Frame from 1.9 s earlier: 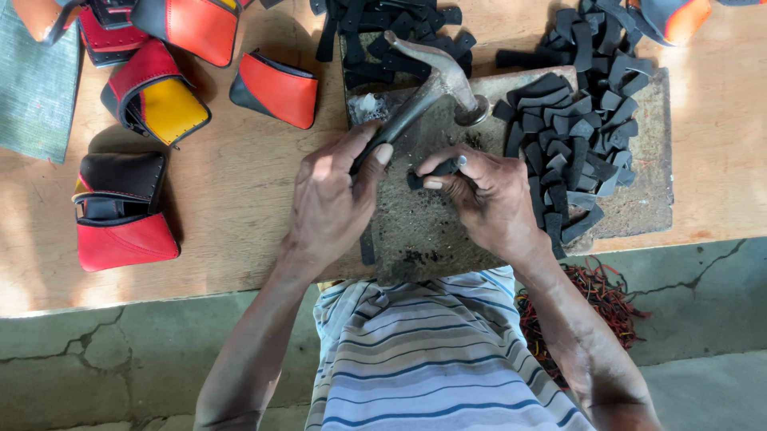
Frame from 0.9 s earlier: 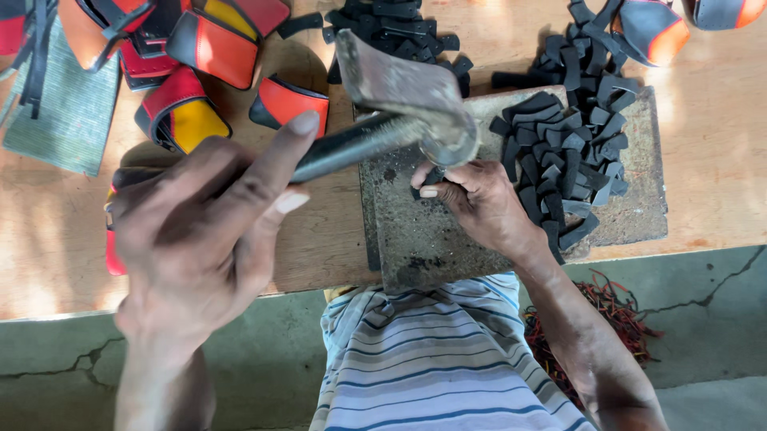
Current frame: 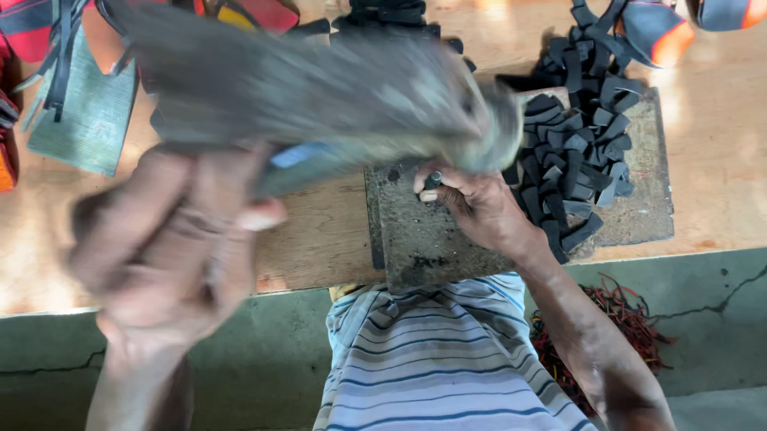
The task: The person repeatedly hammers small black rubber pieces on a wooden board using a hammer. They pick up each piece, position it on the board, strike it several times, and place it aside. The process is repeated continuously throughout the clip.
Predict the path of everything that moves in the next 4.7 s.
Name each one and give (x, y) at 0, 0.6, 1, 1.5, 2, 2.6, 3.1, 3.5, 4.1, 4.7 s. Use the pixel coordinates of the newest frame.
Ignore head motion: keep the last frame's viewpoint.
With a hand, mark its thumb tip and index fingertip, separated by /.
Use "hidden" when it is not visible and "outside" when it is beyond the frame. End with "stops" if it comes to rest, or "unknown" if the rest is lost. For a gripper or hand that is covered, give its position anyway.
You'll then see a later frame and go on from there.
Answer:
claw hammer: (314, 158) (398, 138) (384, 152) stops
metal hole punch: (434, 180) (462, 158) (490, 158) (484, 180) (484, 179) (519, 142) (422, 112) (406, 123) (474, 147) (463, 168)
small black rubber piece: (412, 189) (412, 189) (441, 195) hidden hidden hidden hidden hidden hidden hidden
small black rubber piece: hidden hidden hidden hidden hidden (494, 96) (435, 186) stops
left hand: (267, 196)/(262, 161) (380, 170)/(372, 148) (426, 206)/(425, 192) (421, 79)/(430, 79) (498, 114)/(507, 100) (453, 115)/(468, 95) (421, 188)/(419, 173) (426, 212)/(426, 184) (426, 199)/(410, 150) (417, 209)/(395, 150)
right hand: (439, 194)/(417, 186) (443, 173)/(443, 166) (474, 168)/(480, 151) (464, 191)/(476, 171) (457, 189)/(473, 172) (519, 141)/(519, 132) (415, 120)/(412, 103) (397, 126)/(399, 110) (461, 152)/(473, 140) (450, 171)/(456, 158)

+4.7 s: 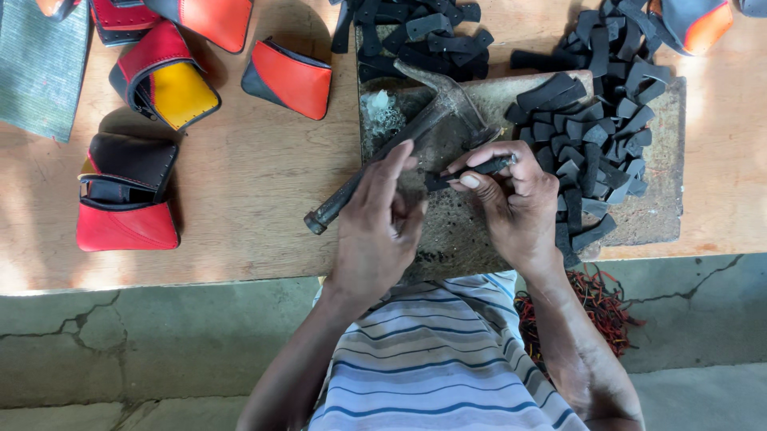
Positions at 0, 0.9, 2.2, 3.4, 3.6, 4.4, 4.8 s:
claw hammer: (399, 144) (399, 144) (402, 151) (411, 106) (405, 119) stops
metal hole punch: (479, 169) (458, 174) (456, 171) (494, 150) (526, 142) (553, 137) (523, 141)
small black rubber piece: (437, 182) (437, 182) (437, 182) (437, 182) (437, 182) (462, 191) (444, 196)
left hand: (421, 208)/(404, 142) (359, 184)/(338, 150) (341, 194)/(372, 138) (400, 134)/(403, 88) (450, 179)/(452, 161) (478, 183)/(445, 185) (444, 213)/(449, 151)
right hand: (464, 170)/(473, 156) (460, 188)/(447, 173) (464, 186)/(448, 176) (468, 163)/(464, 152) (510, 150)/(507, 138) (540, 139)/(539, 128) (504, 145)/(504, 136)

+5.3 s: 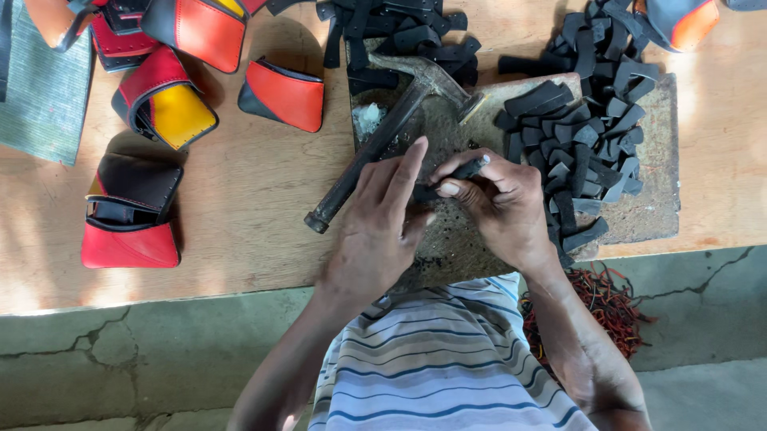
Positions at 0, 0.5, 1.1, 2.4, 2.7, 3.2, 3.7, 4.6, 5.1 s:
claw hammer: (387, 129) (387, 129) (387, 129) (306, 89) (369, 163) (358, 158) (338, 105) (408, 155) (408, 155)
metal hole punch: (463, 172) (458, 173) (454, 177) (449, 182) (443, 186) (451, 188) (454, 184) (513, 166) (491, 180)
small black rubber piece: (425, 194) (428, 194) (428, 194) (428, 194) (428, 194) (428, 194) (428, 194) (445, 187) hidden
left hand: (431, 218)/(417, 140) (393, 206)/(371, 133) (382, 195)/(355, 124) (259, 163)/(238, 102) (296, 203)/(331, 156) (220, 173)/(261, 111) (300, 158)/(310, 109) (438, 190)/(447, 171) (457, 68)/(463, 29)
right hand: (440, 187)/(438, 175) (437, 183)/(436, 175) (442, 183)/(429, 162) (459, 198)/(436, 189) (450, 197)/(425, 185) (457, 200)/(435, 189) (447, 198)/(436, 194) (504, 172)/(501, 162) (472, 187)/(476, 180)

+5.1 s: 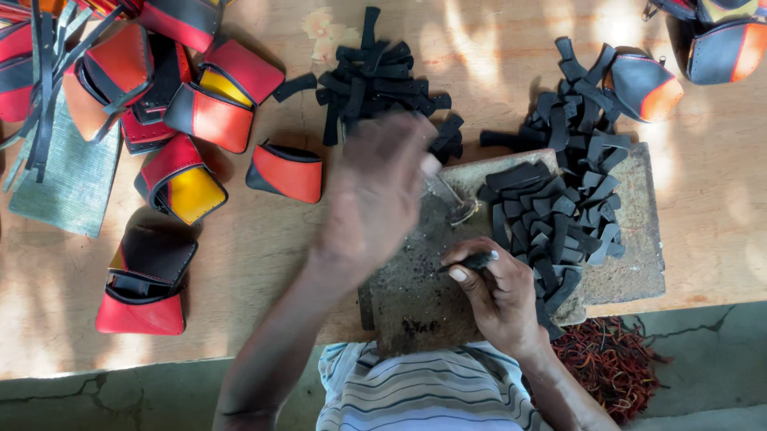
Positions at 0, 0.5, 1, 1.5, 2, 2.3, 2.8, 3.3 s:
metal hole punch: (470, 262) (509, 259) (524, 251) (526, 255) (532, 251) (541, 251) (534, 246) (477, 258)
left hand: (427, 166)/(429, 133) (485, 241)/(483, 222) (509, 236)/(519, 209) (508, 238)/(521, 219) (508, 239)/(519, 219) (512, 222)/(523, 196) (430, 275)/(440, 253) (411, 285)/(410, 234)
right hand: (452, 269)/(455, 262) (477, 267)/(493, 259) (498, 257)/(507, 251) (503, 261)/(510, 254) (511, 258)/(515, 252) (524, 253)/(521, 245) (524, 247)/(523, 238) (455, 267)/(463, 252)

